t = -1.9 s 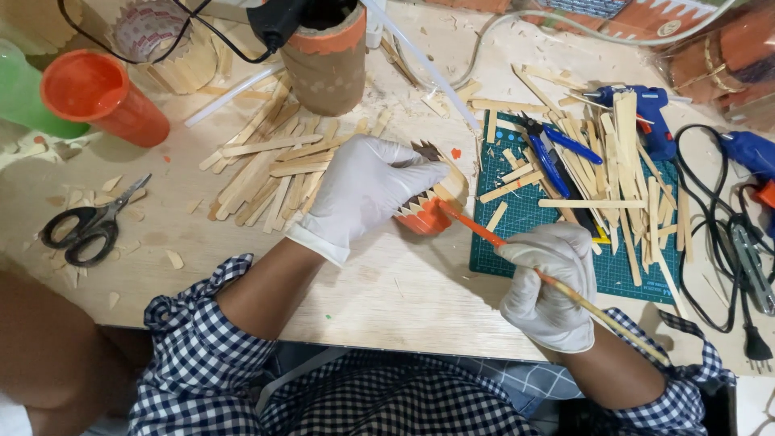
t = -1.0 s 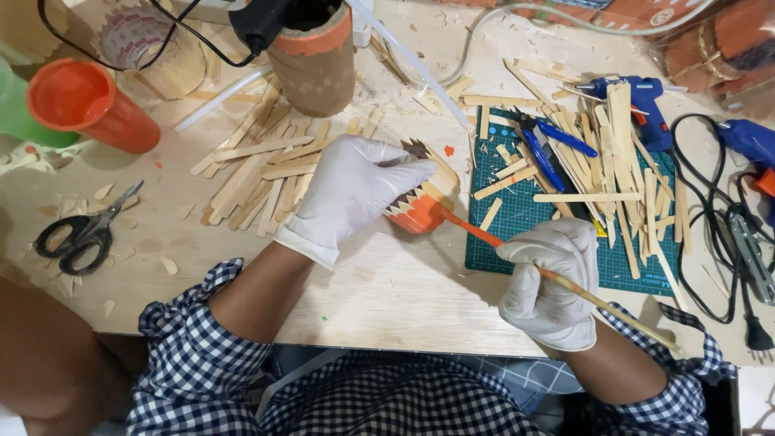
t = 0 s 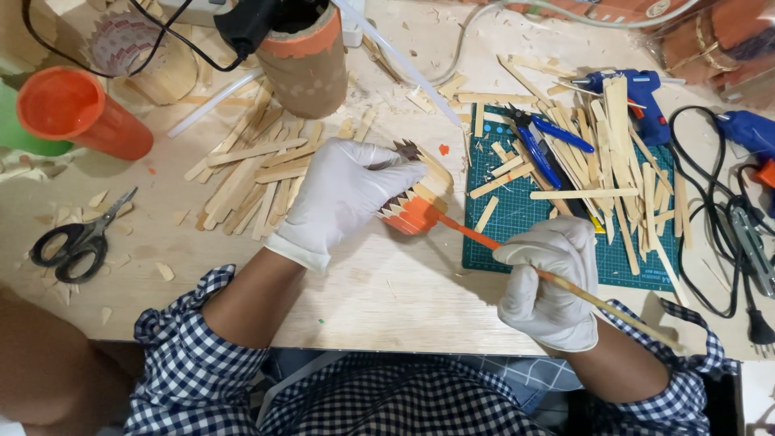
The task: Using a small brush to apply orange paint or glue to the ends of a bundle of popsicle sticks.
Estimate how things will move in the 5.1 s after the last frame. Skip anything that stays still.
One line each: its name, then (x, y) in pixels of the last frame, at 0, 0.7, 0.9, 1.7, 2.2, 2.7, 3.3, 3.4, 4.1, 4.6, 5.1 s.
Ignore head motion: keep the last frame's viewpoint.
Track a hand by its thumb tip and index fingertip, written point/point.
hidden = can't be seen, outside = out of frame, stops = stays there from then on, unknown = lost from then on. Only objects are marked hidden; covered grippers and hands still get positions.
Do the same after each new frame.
orange-stained wooden paintbrush: (551, 277) (547, 284) (543, 277) (552, 278) (551, 283) (556, 291) (571, 220) (564, 218) (561, 222) (552, 219) (563, 228)
left hand: (434, 170)/(421, 171) (434, 170)/(422, 175) (435, 169)/(423, 172) (433, 172)/(422, 171) (431, 171)/(420, 170) (433, 178)/(422, 177) (411, 184)/(405, 183) (413, 182)/(406, 181) (419, 178)/(415, 177) (424, 188)/(415, 179) (422, 194)/(416, 182)
right hand: (514, 260)/(499, 255) (515, 248)/(494, 242) (504, 248)/(490, 248) (515, 248)/(501, 244) (514, 254)/(499, 249) (509, 267)/(499, 255) (541, 210)/(537, 206) (539, 205)/(530, 205) (535, 206)/(520, 203) (527, 207)/(515, 203) (538, 211)/(526, 211)

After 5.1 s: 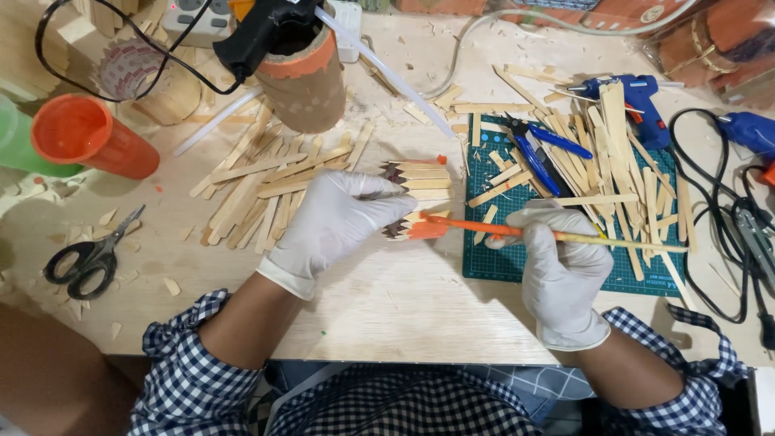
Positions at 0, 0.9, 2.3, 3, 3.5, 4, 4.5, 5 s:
partly orange popsicle-stick cup: (418, 200) (420, 201) (409, 163) (419, 179) stops
orange-stained wooden paintbrush: (556, 236) (552, 245) (541, 202) (525, 217) (545, 214) (540, 214) (536, 219) (553, 214)
left hand: (416, 206)/(411, 193) (421, 213)/(415, 198) (407, 176)/(397, 162) (414, 188)/(408, 175) stops
right hand: (530, 220)/(519, 220) (514, 228)/(502, 226) (534, 188)/(521, 194) (512, 205)/(495, 205) (531, 198)/(515, 202) (520, 198)/(505, 200) (506, 202)/(494, 204) (536, 196)/(520, 200)

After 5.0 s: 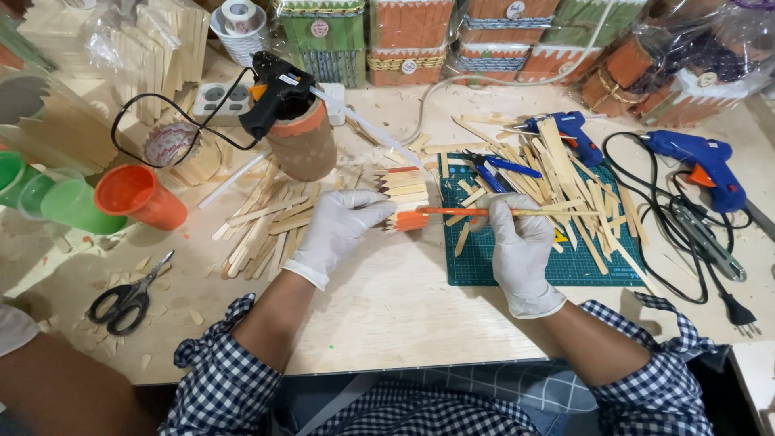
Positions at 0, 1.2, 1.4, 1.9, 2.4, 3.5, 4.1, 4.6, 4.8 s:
orange-stained wooden paintbrush: (506, 212) (507, 219) (521, 216) (519, 222) (513, 221) (513, 226) (510, 223) (512, 229) (515, 229)
left hand: (398, 210)/(391, 201) (398, 210)/(391, 201) (399, 210)/(392, 201) (399, 211)/(392, 202) (400, 211)/(393, 202) (403, 215)/(395, 205) (410, 220)/(401, 211) stops
right hand: (490, 200)/(479, 205) (486, 204)/(476, 210) (495, 200)/(484, 207) (492, 202)/(483, 210) (488, 205)/(480, 213) (478, 208)/(478, 217) stops

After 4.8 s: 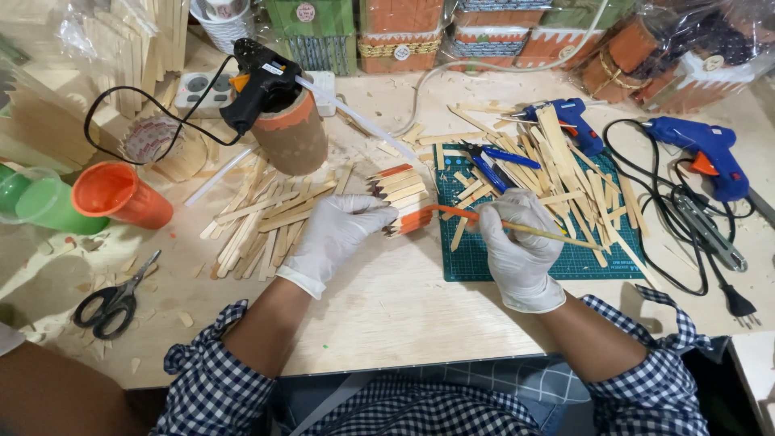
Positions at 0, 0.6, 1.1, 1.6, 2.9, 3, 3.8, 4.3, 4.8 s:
partly orange popsicle-stick cup: (403, 200) (400, 204) (399, 200) (393, 192) (381, 209) (380, 210) (405, 199) (401, 203) (399, 213)
orange-stained wooden paintbrush: (515, 225) (524, 226) (536, 215) (526, 219) (491, 255) (487, 256) (518, 229) (517, 215) (509, 216)
left hand: (404, 216)/(394, 206) (397, 205)/(390, 203) (394, 216)/(389, 203) (385, 213)/(382, 200) (369, 205)/(366, 201) (370, 205)/(365, 201) (401, 218)/(393, 207) (398, 220)/(392, 209) (397, 209)/(394, 214)
right hand: (477, 201)/(476, 210) (487, 201)/(484, 210) (514, 205)/(504, 201) (500, 211)/(506, 209) (466, 253)/(466, 246) (463, 255)/(462, 246) (493, 225)/(494, 220) (494, 207)/(491, 207) (475, 210)/(478, 204)

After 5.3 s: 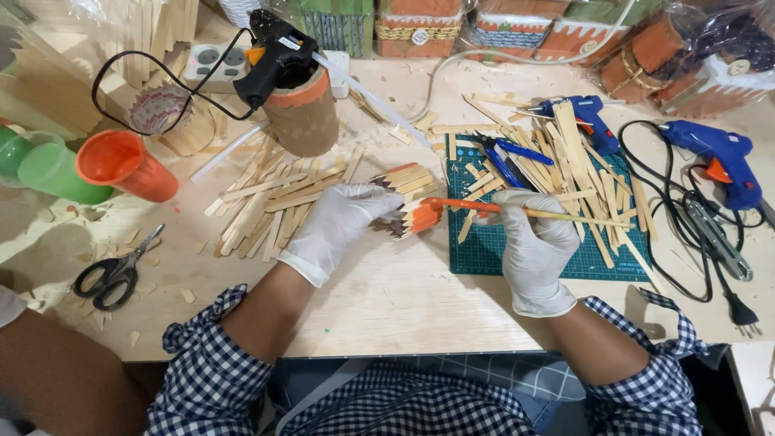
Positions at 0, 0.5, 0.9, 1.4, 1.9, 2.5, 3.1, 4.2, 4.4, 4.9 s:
orange-stained wooden paintbrush: (527, 212) (520, 212) (522, 224) (516, 224) (516, 224) (522, 226) (514, 225) (531, 224) (536, 216) (528, 225)
left hand: (411, 201)/(406, 204) (411, 207)/(406, 205) (413, 210)/(407, 206) stops
right hand: (499, 201)/(500, 197) (485, 201)/(490, 200) (489, 211)/(494, 211) (480, 216)/(486, 216) (480, 216)/(485, 217) (489, 217)/(492, 219) (479, 215)/(484, 216) (498, 206)/(497, 211) (500, 198)/(500, 204) (494, 208)/(493, 212)

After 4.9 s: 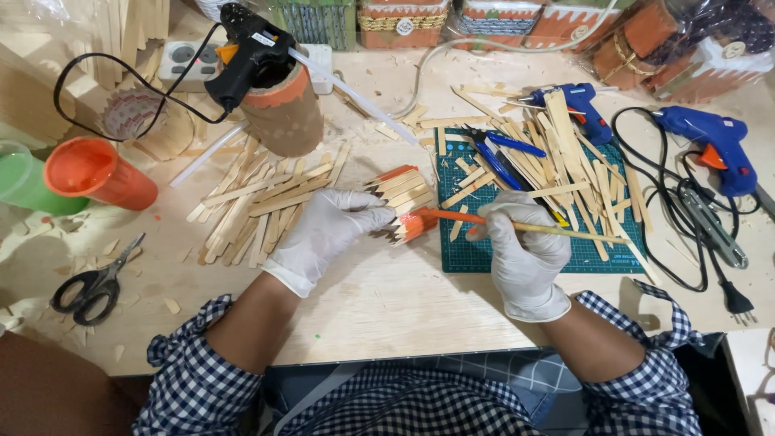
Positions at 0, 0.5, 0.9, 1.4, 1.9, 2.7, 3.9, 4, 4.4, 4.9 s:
orange-stained wooden paintbrush: (521, 226) (521, 231) (531, 217) (531, 220) (525, 224) (539, 225) (534, 243) (533, 242) (535, 223) (537, 203)
left hand: (402, 218)/(395, 207) (402, 219)/(396, 210) (400, 218)/(394, 208) (401, 220)/(395, 208) (402, 219)/(395, 208) (403, 219)/(395, 207) (400, 219)/(393, 207) (399, 218)/(393, 207) (399, 217)/(391, 204) (389, 214)/(380, 198)
right hand: (485, 210)/(484, 214) (487, 212)/(486, 214) (493, 196)/(490, 203) (496, 200)/(495, 207) (487, 203)/(487, 211) (504, 201)/(499, 209) (492, 215)/(489, 220) (495, 215)/(492, 219) (506, 206)/(494, 209) (520, 194)/(511, 194)

